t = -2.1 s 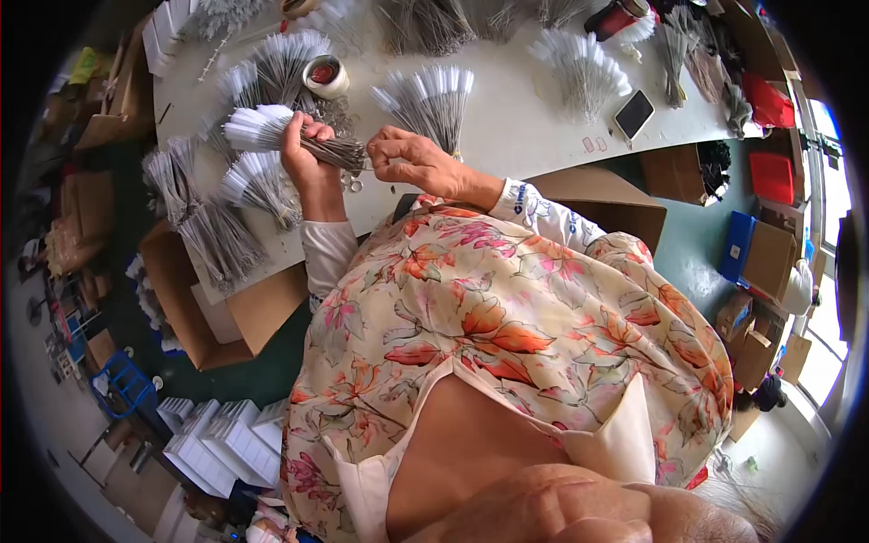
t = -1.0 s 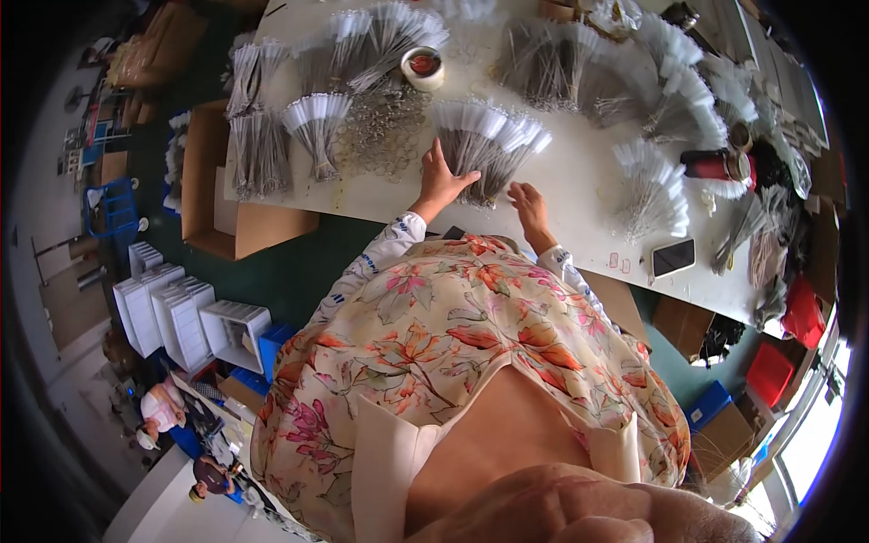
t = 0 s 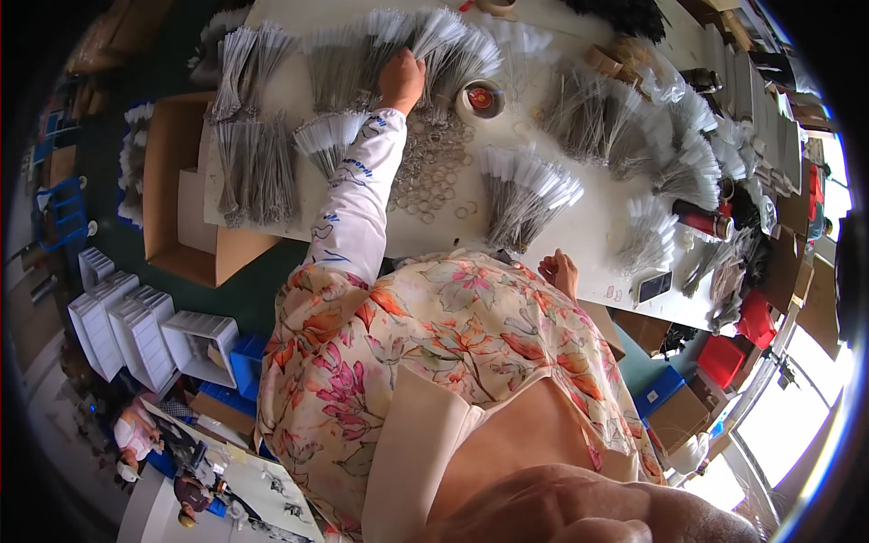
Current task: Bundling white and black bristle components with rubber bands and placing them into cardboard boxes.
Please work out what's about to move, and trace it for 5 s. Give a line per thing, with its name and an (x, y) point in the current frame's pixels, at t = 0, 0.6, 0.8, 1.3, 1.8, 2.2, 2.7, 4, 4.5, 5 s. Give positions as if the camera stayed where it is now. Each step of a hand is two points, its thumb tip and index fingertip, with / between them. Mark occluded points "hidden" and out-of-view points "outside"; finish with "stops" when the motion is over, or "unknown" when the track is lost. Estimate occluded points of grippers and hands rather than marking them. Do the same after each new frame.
fanned brush bundle with yellow band: (386, 41) (386, 41) (381, 40) (389, 52) (370, 53) (359, 54) (347, 51) (350, 45) stops
large bunch of loose wire brushes: (448, 57) (428, 62) (439, 56) (450, 57) (454, 60) (447, 55) stops
left hand: (427, 63)/(409, 57) (390, 73)/(381, 61) (394, 74)/(392, 62) (392, 64)/(359, 38) (373, 65)/(353, 53) (359, 65)/(342, 62) (335, 53)/(342, 58) (304, 62)/(318, 63) (311, 48)/(320, 55) (264, 58)/(282, 56)
right hand: (559, 250)/(553, 259) (544, 228)/(539, 236) (500, 184)/(492, 192) (411, 82)/(407, 79) (416, 86)/(406, 78) (411, 83)/(404, 75) (353, 70)/(355, 77) (337, 75)/(339, 77) (342, 62)/(331, 71) (337, 70)/(331, 73)

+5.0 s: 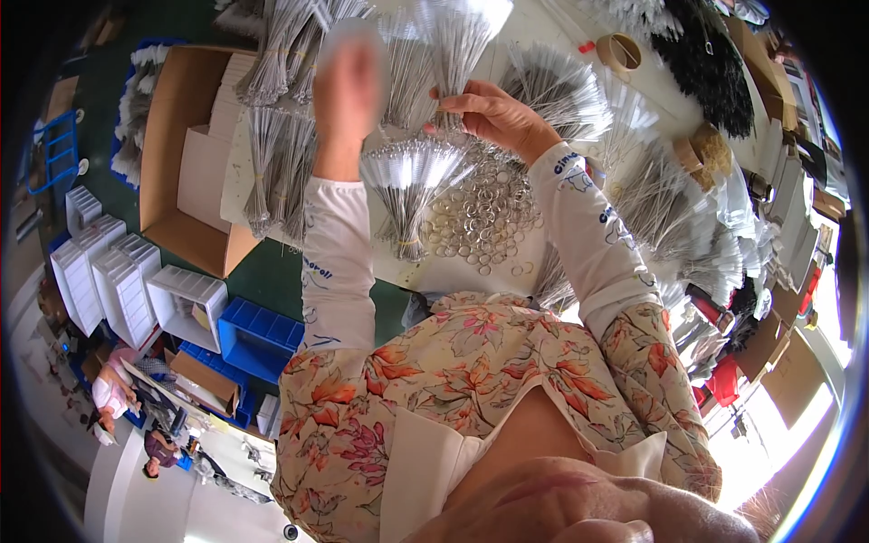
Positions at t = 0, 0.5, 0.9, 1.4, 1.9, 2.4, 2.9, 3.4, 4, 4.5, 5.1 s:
fanned brush bundle with yellow band: (458, 52) (434, 55) (434, 55) (423, 51) (394, 37) (382, 42) (386, 50) (369, 50) (374, 61) (459, 101) (416, 86)
left hand: (348, 42)/(373, 44) (426, 76)/(438, 68) (562, 115)/(552, 94) (441, 77)/(391, 61) (402, 62)/(400, 60) (389, 75)/(402, 57) (384, 91)/(414, 61) (374, 83)/(401, 56) (367, 98)/(424, 48) (445, 141)/(500, 95) (410, 119)/(454, 74)
right hand: (449, 96)/(432, 89) (452, 101)/(456, 100) (573, 141)/(563, 148) (547, 172)/(536, 182) (563, 196)/(551, 200) (537, 191)/(520, 188) (430, 113)/(446, 52) (420, 74)/(424, 69) (432, 70)/(426, 73) (490, 102)/(503, 102) (549, 127)/(538, 145)

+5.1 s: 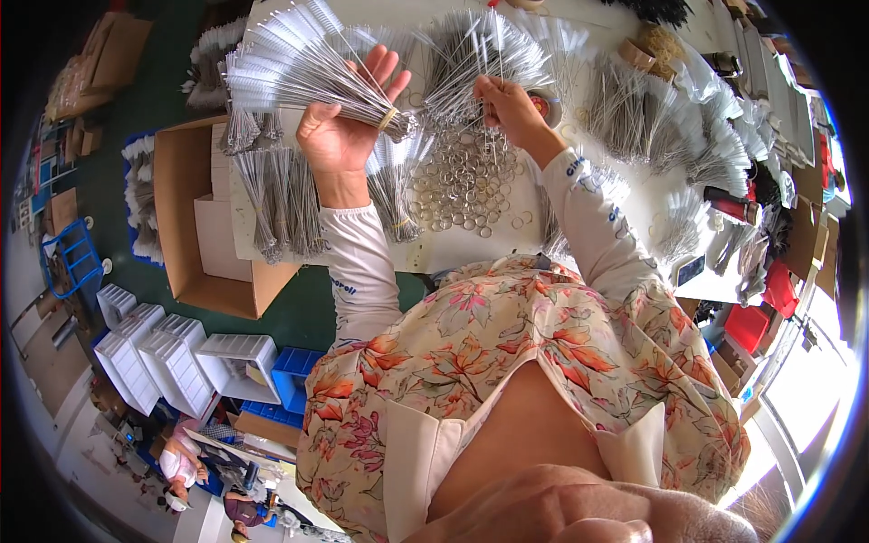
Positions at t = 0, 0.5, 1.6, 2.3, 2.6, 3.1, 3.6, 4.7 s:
fanned brush bundle with yellow band: (322, 79) (312, 88) (261, 149) (242, 167) (272, 153) (378, 113) (500, 171) (289, 114)
left hand: (332, 105)/(354, 60) (321, 113)/(339, 71) (283, 177)/(284, 125) (265, 178)/(260, 140) (289, 164)/(304, 127) (379, 135)/(415, 108) (481, 172)/(500, 167) (301, 79)/(300, 86)
right hand: (479, 77)/(478, 97) (472, 72)/(460, 74) (401, 59)/(406, 50) (366, 46)/(367, 68) (387, 72)/(383, 89) (447, 210)/(436, 201) (493, 267)/(502, 264) (558, 221)/(553, 238)

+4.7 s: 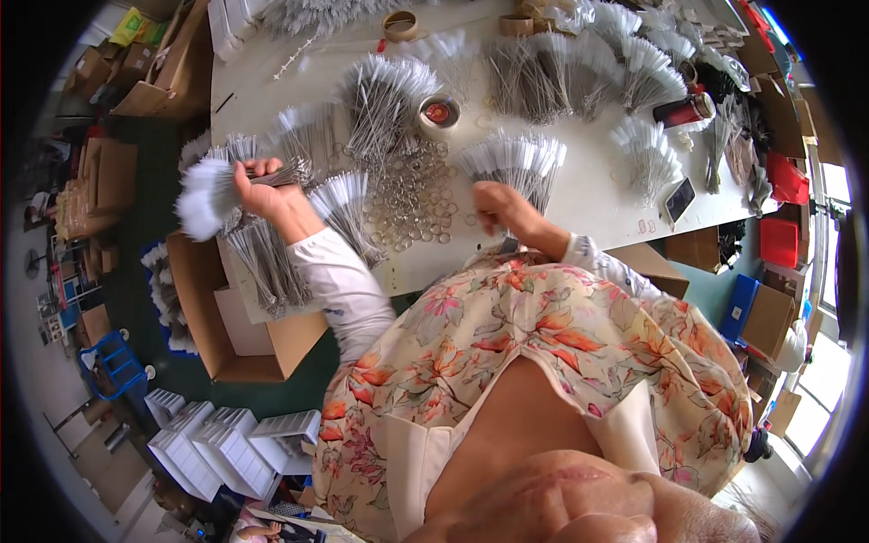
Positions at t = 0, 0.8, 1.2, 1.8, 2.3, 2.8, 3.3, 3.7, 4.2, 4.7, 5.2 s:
fanned brush bundle with yellow band: (244, 183) (286, 156) stops
large bunch of loose wire brushes: (384, 102) (384, 102) (390, 105) (388, 95) (390, 98) (372, 108) stops
left hand: (246, 157)/(248, 162) (350, 135)/(312, 131) (386, 124)/(351, 120) (397, 122)/(356, 103) (381, 114)/(355, 123) (396, 121)/(344, 126) (397, 123)/(336, 121) (384, 126)/(327, 125) (386, 125)/(329, 125) (387, 122)/(329, 123) (394, 126)/(331, 124)
right hand: (481, 192)/(485, 209) (485, 181)/(476, 189) (412, 141)/(419, 142) (395, 108)/(402, 111) (409, 131)/(413, 139) (401, 137)/(401, 134) (406, 149)/(401, 136) (421, 152)/(412, 140) (408, 134)/(398, 115) (425, 173)/(405, 159) (442, 162)/(440, 146)

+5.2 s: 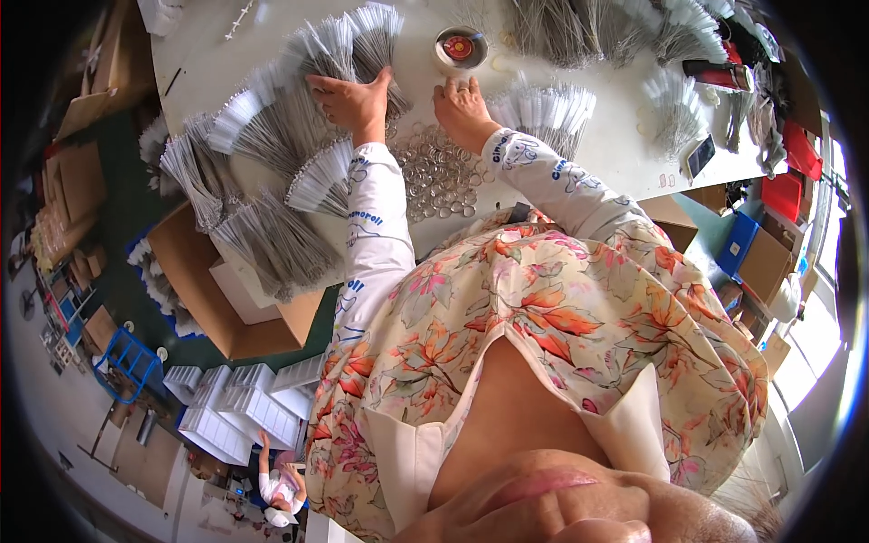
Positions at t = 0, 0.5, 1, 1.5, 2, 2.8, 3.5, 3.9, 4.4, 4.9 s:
white tape roll with red center: (460, 50) (460, 50) (444, 72) (434, 79) stops
small sparse bunch of white brushes: outside outside outside outside (464, 5) (435, 10) stops
thick bundle of gray wire brushes: (570, 27) (570, 27) (570, 27) (570, 27) (570, 27) outside outside (617, 12) (626, 69) (631, 84)
bunch of gray wire brushes: (534, 24) (534, 24) (534, 24) (534, 24) (534, 24) (551, 27) (540, 24) (562, 30) stops
yellow rubber band: hidden hidden hidden hidden hidden hidden hidden hidden (638, 101) (629, 122)
left hand: (389, 71)/(309, 79) (397, 60)/(316, 55) (456, 91)/(442, 49) (436, 12)/(406, 10) (457, 17)/(435, 14) (541, 35)/(525, 29) (537, 31)/(505, 32) (546, 34)/(507, 23) outside/(676, 9) (606, 23)/(661, 43)
right hand: (452, 109)/(447, 89) (492, 74)/(479, 78) (452, 22)/(486, 12) (461, 50)/(465, 47) (500, 46)/(506, 40) (551, 40)/(556, 36) (585, 20)/(582, 19) (630, 52)/(623, 52) (659, 120)/(667, 104) (647, 144)/(656, 125)

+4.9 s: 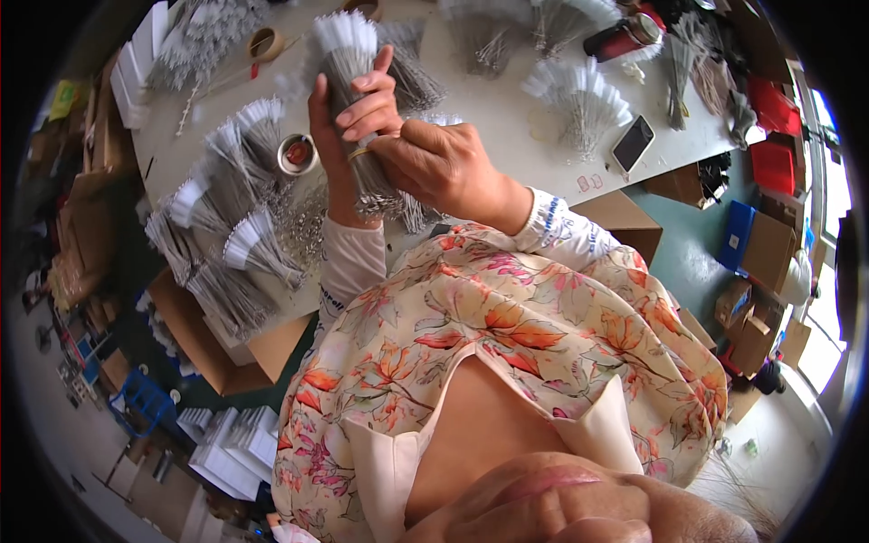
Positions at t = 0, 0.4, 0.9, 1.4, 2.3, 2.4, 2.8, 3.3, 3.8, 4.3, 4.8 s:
thick bundle of gray wire brushes: (358, 115) (361, 116) (338, 106) (358, 109) (301, 84) (327, 96) (369, 59) (388, 55) stops
yellow rubber band: (361, 152) (389, 152) (381, 139) (373, 134) (371, 106) (435, 98) hidden hidden hidden hidden hidden
left hand: (315, 77)/(393, 50) (313, 71)/(381, 46) (299, 63)/(347, 40) (344, 55)/(358, 71) (256, 69)/(268, 78) (283, 59)/(298, 68) (380, 30)/(348, 31) (407, 66)/(357, 58) (445, 64)/(441, 64) (446, 64)/(446, 61) (450, 57)/(435, 62)
right hand: (394, 163)/(378, 144) (416, 144)/(418, 158) (411, 152)/(437, 155) (383, 156)/(417, 143) (419, 121)/(425, 124) (436, 107)/(436, 122) (525, 97)/(525, 107) (514, 67)/(507, 68) (490, 53)/(503, 64) (481, 55)/(511, 62) (497, 61)/(508, 69)

